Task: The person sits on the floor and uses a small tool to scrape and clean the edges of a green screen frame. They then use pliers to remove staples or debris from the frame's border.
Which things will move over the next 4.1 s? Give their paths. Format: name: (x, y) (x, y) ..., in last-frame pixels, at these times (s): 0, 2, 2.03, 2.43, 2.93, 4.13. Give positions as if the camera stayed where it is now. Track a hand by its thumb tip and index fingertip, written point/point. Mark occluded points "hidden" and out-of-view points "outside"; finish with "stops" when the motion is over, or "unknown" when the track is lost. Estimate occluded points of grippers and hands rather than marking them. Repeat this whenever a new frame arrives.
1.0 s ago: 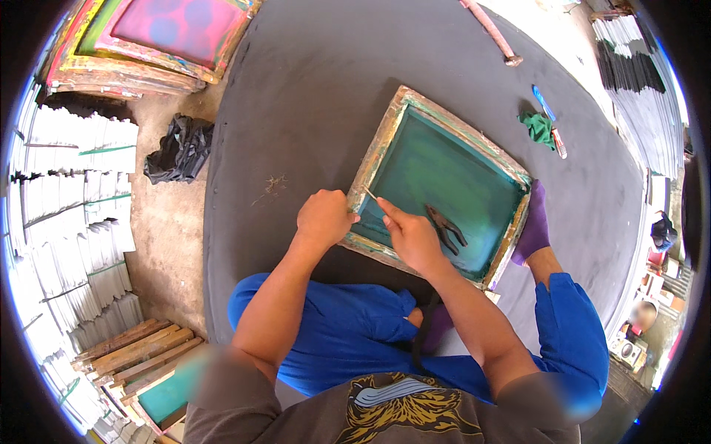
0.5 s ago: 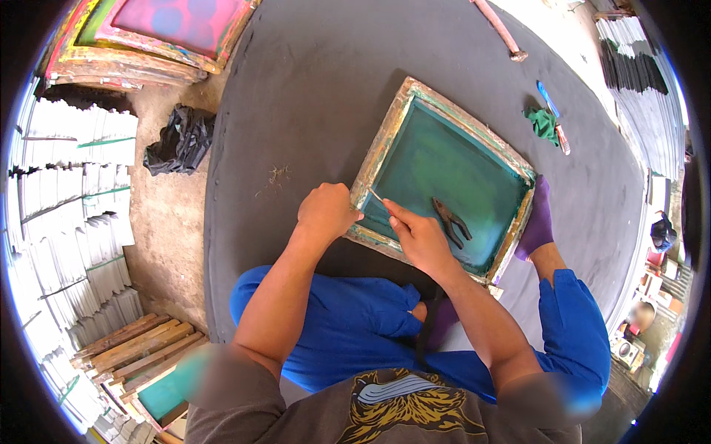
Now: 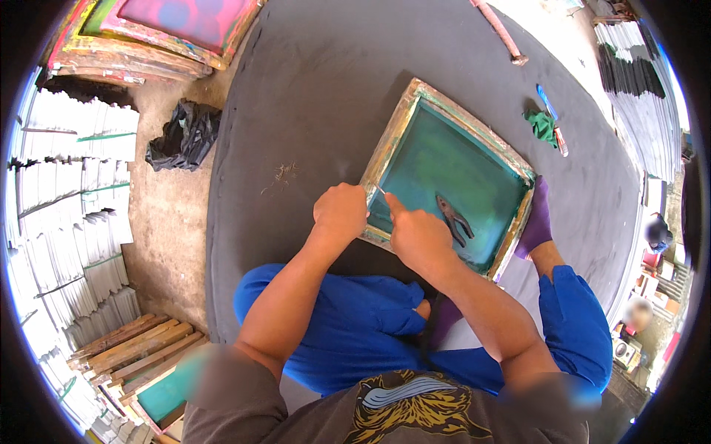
right hand: (395, 218)/(390, 198) (402, 220)/(397, 199) (400, 221)/(396, 200) (397, 213)/(392, 194) (399, 211)/(395, 186) (404, 205)/(390, 198)

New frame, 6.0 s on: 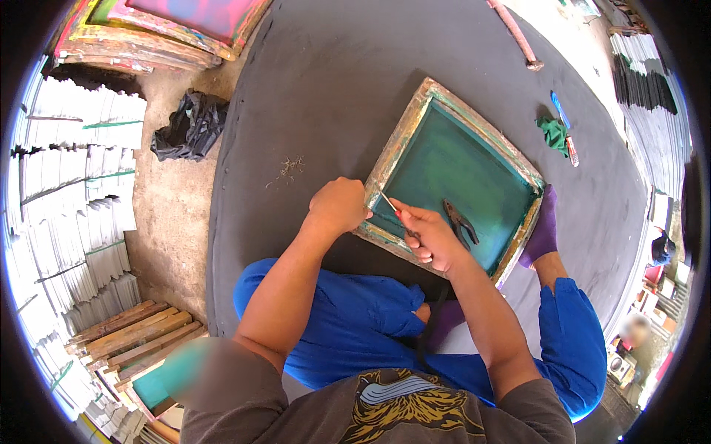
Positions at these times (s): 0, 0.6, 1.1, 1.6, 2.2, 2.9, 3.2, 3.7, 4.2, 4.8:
small red-handled screwdriver: (397, 211) (398, 206) (396, 204) (395, 202) (395, 207) (397, 214) (400, 199) (399, 191) stops
left hand: (368, 216)/(351, 206) (370, 215)/(354, 203) (365, 214)/(357, 205) (363, 215)/(352, 202) (364, 214)/(355, 204) (364, 222)/(350, 211) (370, 204)/(353, 201) (376, 199)/(355, 201) stops
right hand: (402, 214)/(391, 203) (403, 225)/(398, 205) (402, 222)/(399, 201) (400, 222)/(396, 201) (394, 222)/(393, 199) (403, 216)/(393, 203) (404, 215)/(401, 195) (403, 208)/(399, 189) stops

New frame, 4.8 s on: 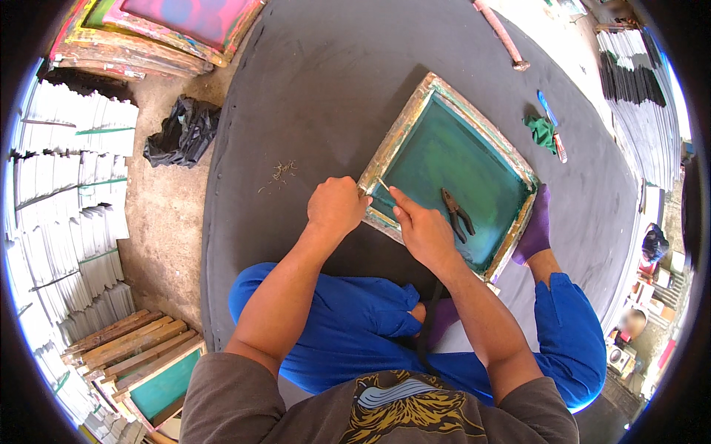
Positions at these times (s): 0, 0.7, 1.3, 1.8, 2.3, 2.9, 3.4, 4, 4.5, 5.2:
left hand: (369, 201)/(349, 201) (366, 200)/(351, 199) (366, 202)/(349, 201) (368, 202)/(348, 201) (369, 202)/(349, 202) (368, 205)/(348, 203) (366, 204)/(352, 200) (366, 207)/(347, 202) (365, 208)/(342, 202) (356, 209)/(347, 200)
right hand: (397, 210)/(393, 190) (390, 208)/(388, 188) (393, 206)/(392, 184) (391, 209)/(391, 185) (397, 198)/(388, 187) (395, 215)/(392, 193) (390, 209)/(387, 184) (392, 202)/(386, 183) (392, 216)/(388, 197) (385, 220)/(385, 199)

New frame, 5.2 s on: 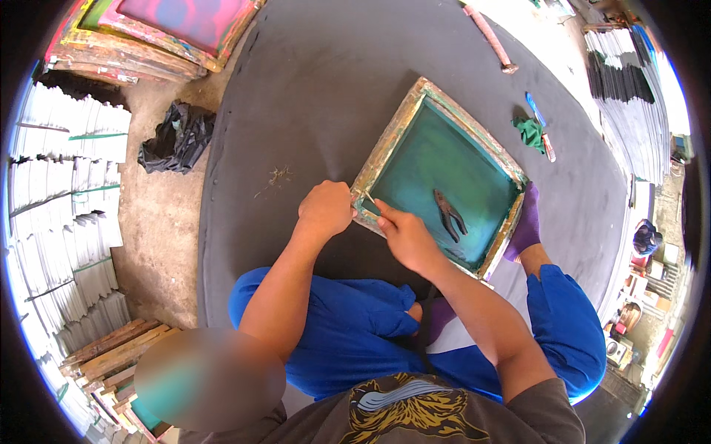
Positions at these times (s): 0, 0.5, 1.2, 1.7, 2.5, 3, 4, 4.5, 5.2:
small red-handled screwdriver: (379, 206) (379, 204) (380, 209) (380, 211) (377, 213) (379, 216) (376, 213) (376, 219) (379, 223)
right hand: (380, 223)/(379, 202) (385, 209)/(380, 187) (385, 225)/(380, 206) (385, 227)/(380, 205) (379, 227)/(376, 208) (380, 218)/(376, 198) (382, 233)/(380, 212) (374, 227)/(373, 205) (383, 222)/(370, 215)

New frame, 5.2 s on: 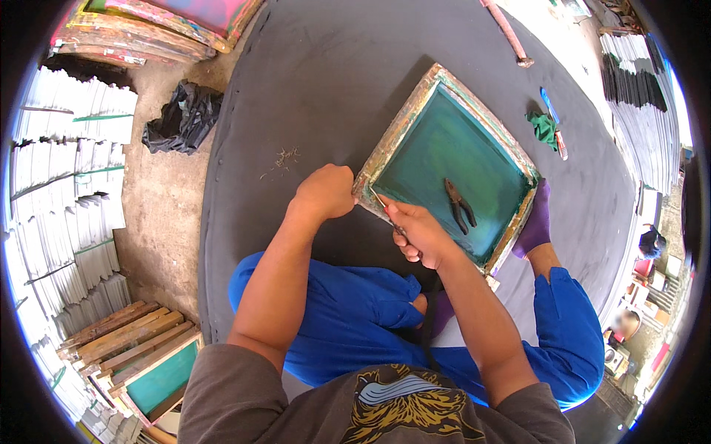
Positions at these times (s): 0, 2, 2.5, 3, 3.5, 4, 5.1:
wooden frame with green screen: (449, 170) (447, 170) (448, 169) (448, 169) (448, 168) (446, 170) (449, 153)
small red-handled screwdriver: (387, 210) (386, 205) (385, 209) (394, 204) (391, 204) (390, 200) (399, 150)
left hand: (351, 199)/(341, 194) (344, 200)/(337, 206) (337, 201)/(334, 205) (344, 199)/(336, 204) (351, 197)/(335, 205) (352, 198)/(338, 204) (378, 171)/(361, 159)
right hand: (391, 210)/(378, 202) (396, 225)/(386, 204) (387, 220)/(379, 193) (407, 214)/(391, 193) (405, 221)/(392, 203) (410, 214)/(393, 197) (416, 164)/(402, 150)

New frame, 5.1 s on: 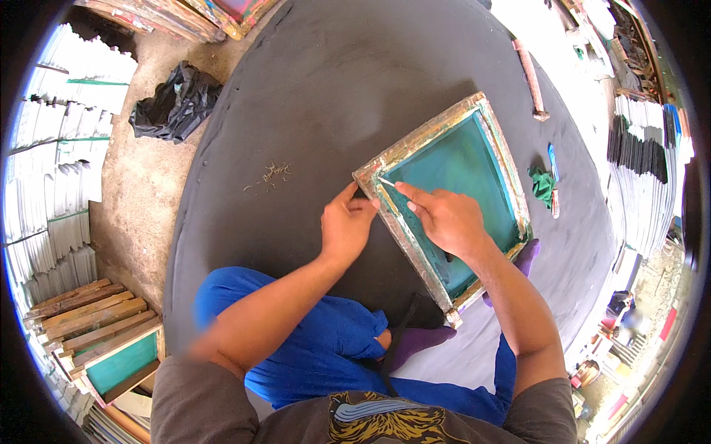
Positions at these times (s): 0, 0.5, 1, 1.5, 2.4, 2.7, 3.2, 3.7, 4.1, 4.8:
small red-handled screwdriver: (400, 186) (398, 188) (399, 188) (399, 188) (396, 198) (394, 199) (395, 199) (390, 199) (389, 197) (400, 211)
left hand: (373, 202)/(357, 183) (397, 218)/(383, 235) (399, 226)/(384, 241) stops
right hand: (415, 205)/(403, 187) (416, 204)/(400, 186) (417, 203)/(403, 186) (420, 203)/(403, 186) (411, 215)/(400, 197) (409, 216)/(399, 197) (407, 218)/(398, 196) (398, 225)/(395, 198) (404, 218)/(397, 196) (403, 208)/(391, 195)

